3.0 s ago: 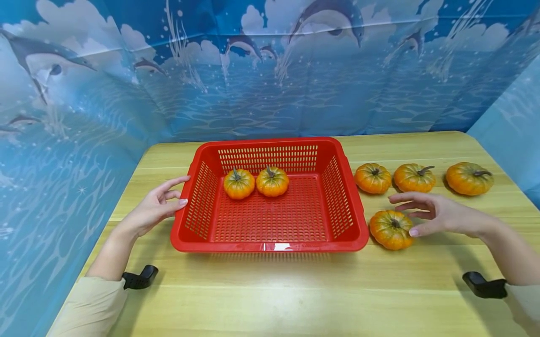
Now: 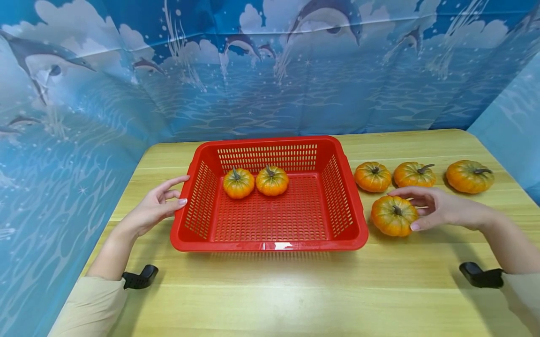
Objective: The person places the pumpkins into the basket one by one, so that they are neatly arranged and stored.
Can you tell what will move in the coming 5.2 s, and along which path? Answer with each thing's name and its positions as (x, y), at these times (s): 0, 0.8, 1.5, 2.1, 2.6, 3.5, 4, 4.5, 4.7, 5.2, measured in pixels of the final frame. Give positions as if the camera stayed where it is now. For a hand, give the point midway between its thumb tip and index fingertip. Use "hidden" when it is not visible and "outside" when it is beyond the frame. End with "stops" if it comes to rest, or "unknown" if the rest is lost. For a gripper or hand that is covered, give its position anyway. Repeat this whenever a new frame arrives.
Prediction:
small orange pumpkin: (394, 215) (396, 196) (386, 176) (370, 162) (352, 153) (321, 139) (305, 137) (297, 136) (295, 139) (290, 147)
right hand: (408, 207) (410, 189) (400, 169) (384, 155) (366, 148) (334, 135) (318, 132) (310, 131) (308, 134) (301, 143)

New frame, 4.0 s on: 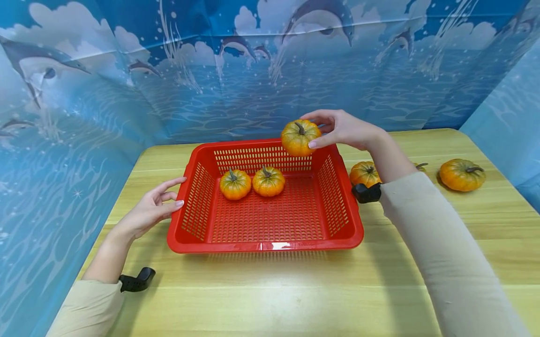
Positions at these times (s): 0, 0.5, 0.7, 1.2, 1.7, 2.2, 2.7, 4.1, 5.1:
small orange pumpkin: (300, 138) (293, 137) (290, 139) (286, 147) (289, 157) (290, 165) (295, 169) (296, 177) (299, 177)
right hand: (313, 132) (306, 132) (303, 135) (297, 143) (299, 152) (300, 159) (303, 163) (304, 173) (305, 152)

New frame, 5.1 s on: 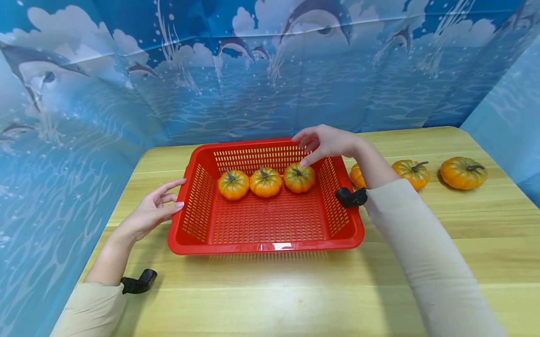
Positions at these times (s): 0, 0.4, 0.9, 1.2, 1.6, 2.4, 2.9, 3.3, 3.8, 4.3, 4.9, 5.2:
orange pumpkin with curved stem: (463, 173) (463, 173) (463, 173) (463, 173) (463, 173) (463, 173) (463, 173) (463, 173) (458, 173) (461, 172) (464, 165) (460, 157)
right hand: (305, 152) (321, 134) (359, 124) (389, 122) (425, 120) (493, 143) (495, 158) (486, 165) (478, 166) (480, 166) (480, 160) (476, 150)

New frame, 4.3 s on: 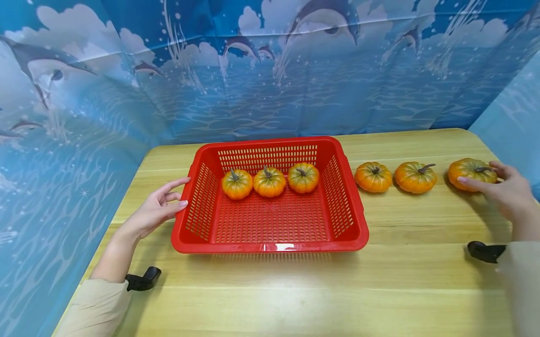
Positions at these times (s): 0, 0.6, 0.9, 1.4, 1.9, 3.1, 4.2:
orange pumpkin with curved stem: (472, 175) (474, 168) (473, 159) (462, 147) (447, 136) (405, 121) (345, 113)
right hand: (489, 169) (489, 163) (485, 153) (473, 140) (458, 128) (416, 113) (356, 106)

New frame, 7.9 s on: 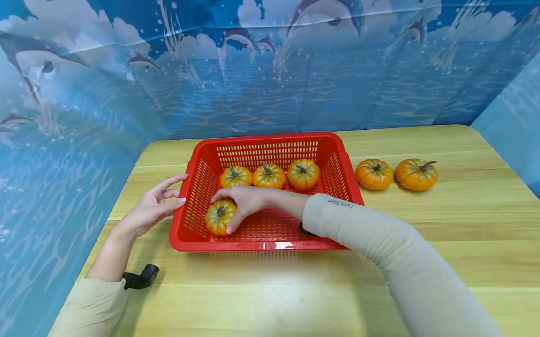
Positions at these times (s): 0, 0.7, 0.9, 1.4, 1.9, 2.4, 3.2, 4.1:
right hand: (227, 217) (236, 209) (238, 205) (246, 191) (266, 176) (291, 165) (349, 148) (402, 139)

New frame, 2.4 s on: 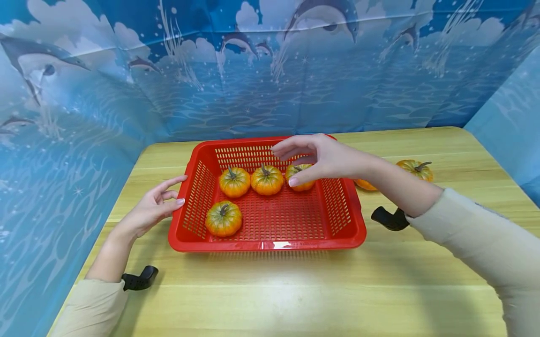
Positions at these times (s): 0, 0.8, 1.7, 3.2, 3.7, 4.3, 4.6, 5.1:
right hand: (289, 165) (345, 149) (396, 140) (442, 153) (439, 163) (429, 169) (424, 171) (422, 171)

